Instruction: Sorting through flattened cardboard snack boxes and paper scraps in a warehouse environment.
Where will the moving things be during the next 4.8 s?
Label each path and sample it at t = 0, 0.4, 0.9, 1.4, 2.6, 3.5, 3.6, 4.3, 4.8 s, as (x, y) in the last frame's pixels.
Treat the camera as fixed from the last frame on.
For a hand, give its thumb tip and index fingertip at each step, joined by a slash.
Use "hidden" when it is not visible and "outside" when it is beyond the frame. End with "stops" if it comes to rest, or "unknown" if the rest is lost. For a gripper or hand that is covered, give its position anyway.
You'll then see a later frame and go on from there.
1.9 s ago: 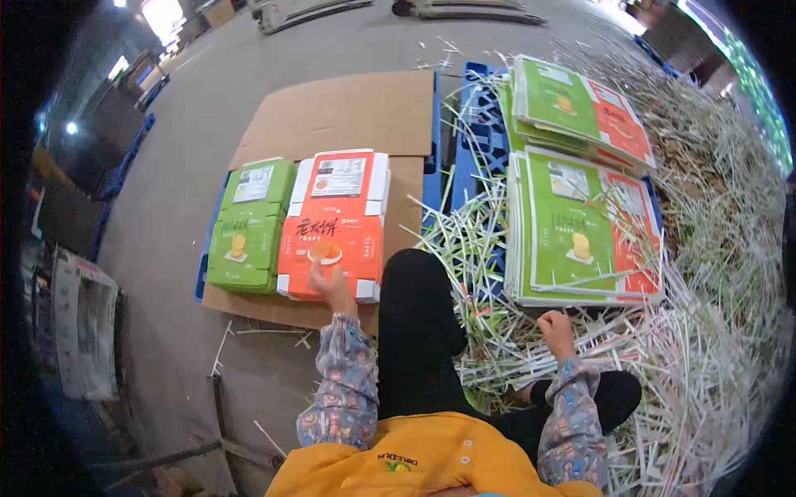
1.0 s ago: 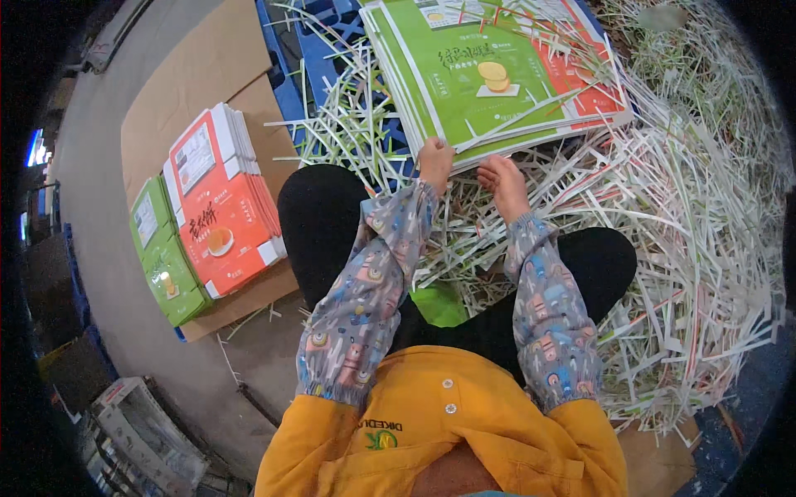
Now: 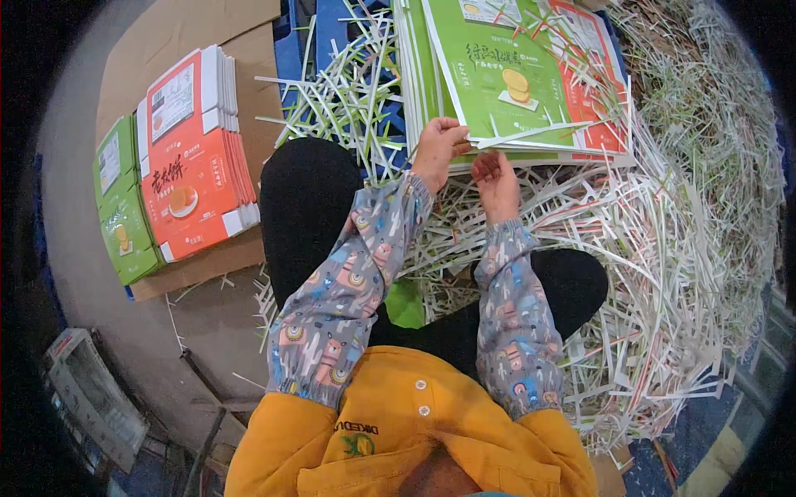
bundle of green flattened snack boxes: (500, 68) (509, 59) (475, 145) (467, 143) (458, 143) (466, 146) (466, 144) (478, 144) (475, 143)
bundle of red flattened snack boxes: (591, 77) (592, 75) (572, 108) (569, 103) (588, 137) (588, 148) (588, 147) (593, 161) (588, 168)
left hand: (465, 130)/(457, 124) (482, 128)/(475, 126) (390, 86)/(377, 73) (377, 69)/(361, 56) (437, 197)/(434, 185) (435, 194)/(437, 183) (436, 195)/(438, 184) (439, 193)/(442, 180) (442, 191)/(439, 175)
right hand: (503, 154)/(492, 151) (525, 125)/(515, 118) (507, 245)/(498, 235) (505, 236)/(497, 229) (520, 219)/(506, 211) (533, 221)/(522, 220) (532, 220)/(521, 217) (520, 221)/(515, 218) (509, 218)/(500, 212)

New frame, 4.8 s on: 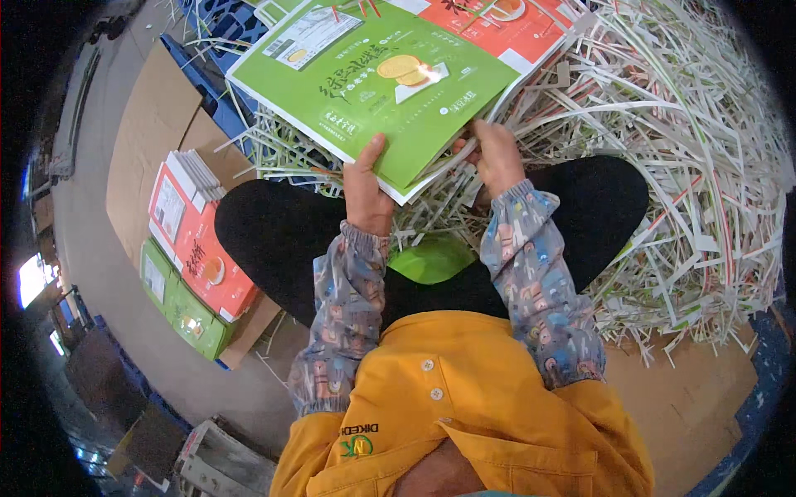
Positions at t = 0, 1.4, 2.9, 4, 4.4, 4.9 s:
bundle of green flattened snack boxes: (371, 77) (368, 81) (419, 89) (416, 74) (419, 78) (408, 94)
bundle of red flattened snack boxes: (498, 20) (495, 18) (519, 10) (487, 3) outside outside
left hand: (378, 135)/(376, 124) (392, 136)/(391, 124) (356, 125)/(368, 124) (224, 191)/(220, 190) (253, 106)/(275, 106) (251, 88)/(253, 94)
right hand: (475, 121)/(463, 120) (472, 130)/(466, 127) (530, 103)/(517, 97) (552, 96)/(533, 89) (553, 101)/(533, 94) (546, 113)/(531, 110)

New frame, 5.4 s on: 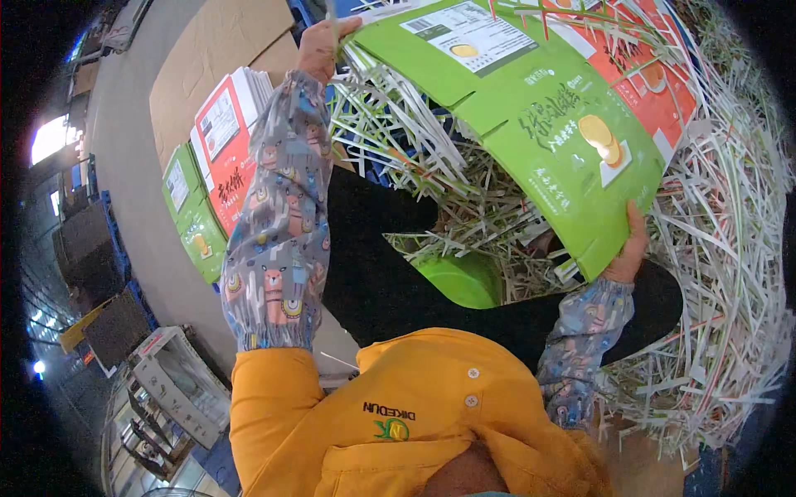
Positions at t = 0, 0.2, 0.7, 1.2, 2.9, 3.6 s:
bundle of green flattened snack boxes: (529, 109) (526, 119) (530, 132) (516, 121) (384, 133) (329, 155)
bundle of red flattened snack boxes: (637, 68) (637, 67) (630, 66) (628, 68) (561, 94) (568, 94)
left hand: (359, 21)/(357, 28) (367, 32)/(364, 34) (316, 25)/(319, 20) (331, 93)/(332, 97) (305, 188)/(310, 161) (211, 243)/(215, 205)
right hand: (633, 202)/(619, 188) (627, 202)/(615, 191) (639, 213)/(623, 200) (622, 203)/(604, 185) (600, 160)/(615, 157) (490, 50)/(481, 23)

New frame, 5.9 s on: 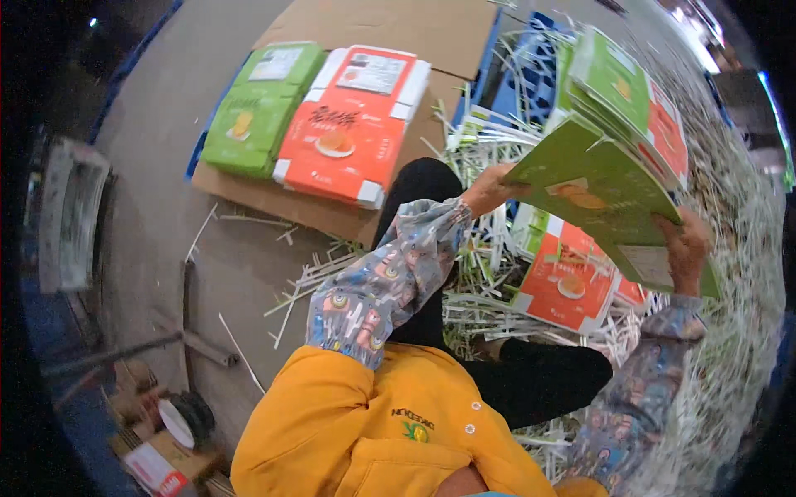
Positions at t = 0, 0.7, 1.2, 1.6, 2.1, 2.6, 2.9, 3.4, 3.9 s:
bundle of green flattened snack boxes: (603, 205) (221, 63) (259, 106) (276, 106) stops
bundle of red flattened snack boxes: (570, 273) (570, 273) (570, 273) (570, 273) (573, 257) (574, 255) (564, 255) (565, 260) (571, 263)
left hand: (530, 193)/(532, 182) (228, 120)/(216, 119) (250, 147)/(249, 148) (242, 156)/(230, 167) (434, 122)/(434, 113) (512, 250)/(513, 245) (513, 245)/(515, 242) (521, 237)/(518, 240) (524, 256)/(523, 254)
right hand: (657, 218)/(669, 212) (482, 49)/(474, 31) (520, 211)/(524, 205) (559, 277)/(561, 280) (542, 317)/(538, 319) (544, 301)/(547, 300) (591, 333)/(591, 334) (600, 344)/(591, 335) (621, 346)/(603, 340)

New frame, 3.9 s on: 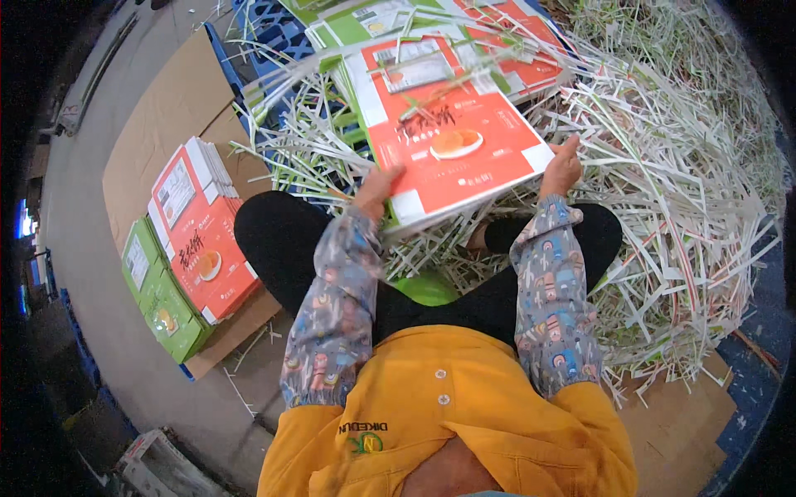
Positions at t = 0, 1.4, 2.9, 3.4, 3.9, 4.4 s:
bundle of red flattened snack boxes: (438, 124) (456, 109) (445, 99) (432, 105) (437, 98) (446, 107)
left hand: (400, 163)/(401, 160) (436, 164)/(435, 148) (419, 159)/(423, 146) (417, 153)/(421, 141) (430, 147)/(427, 132) (447, 158)/(443, 147)
right hand: (576, 135)/(555, 144) (532, 143)/(518, 146) (518, 143)/(500, 153) (520, 145)/(510, 148) (530, 160)/(530, 166) (491, 189)/(496, 185)

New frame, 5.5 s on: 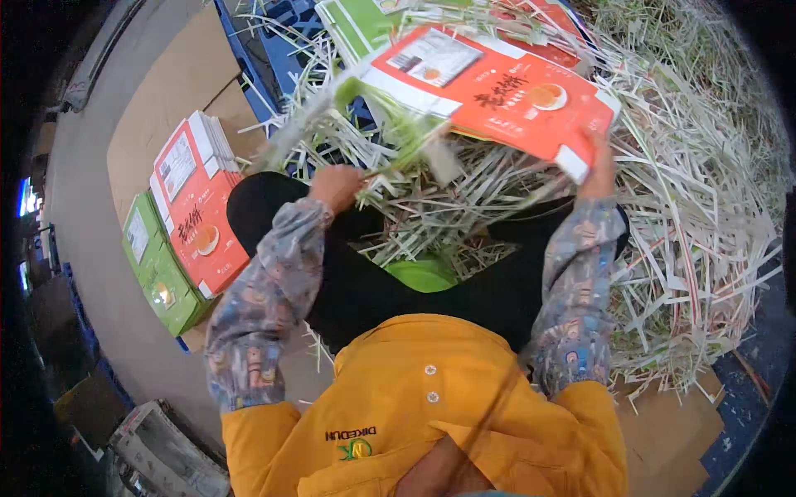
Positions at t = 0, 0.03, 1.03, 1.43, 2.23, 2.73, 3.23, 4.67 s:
bundle of red flattened snack boxes: (491, 93) (505, 92) (509, 100) (531, 96) (521, 107) (509, 78) (442, 103) (430, 105)
left hand: (372, 191)/(372, 186) (358, 190)/(356, 186) (443, 111)/(444, 124) (336, 134)/(335, 124) (377, 105)/(365, 81) (242, 4)/outside (410, 153)/(411, 144) (391, 160)/(393, 149)
right hand: (580, 126)/(575, 118) (593, 130)/(589, 121) (579, 145)/(580, 138) (611, 152)/(605, 143) (618, 167)/(604, 147) (606, 191)/(582, 168) (465, 174)/(453, 171) (535, 157)/(533, 147)

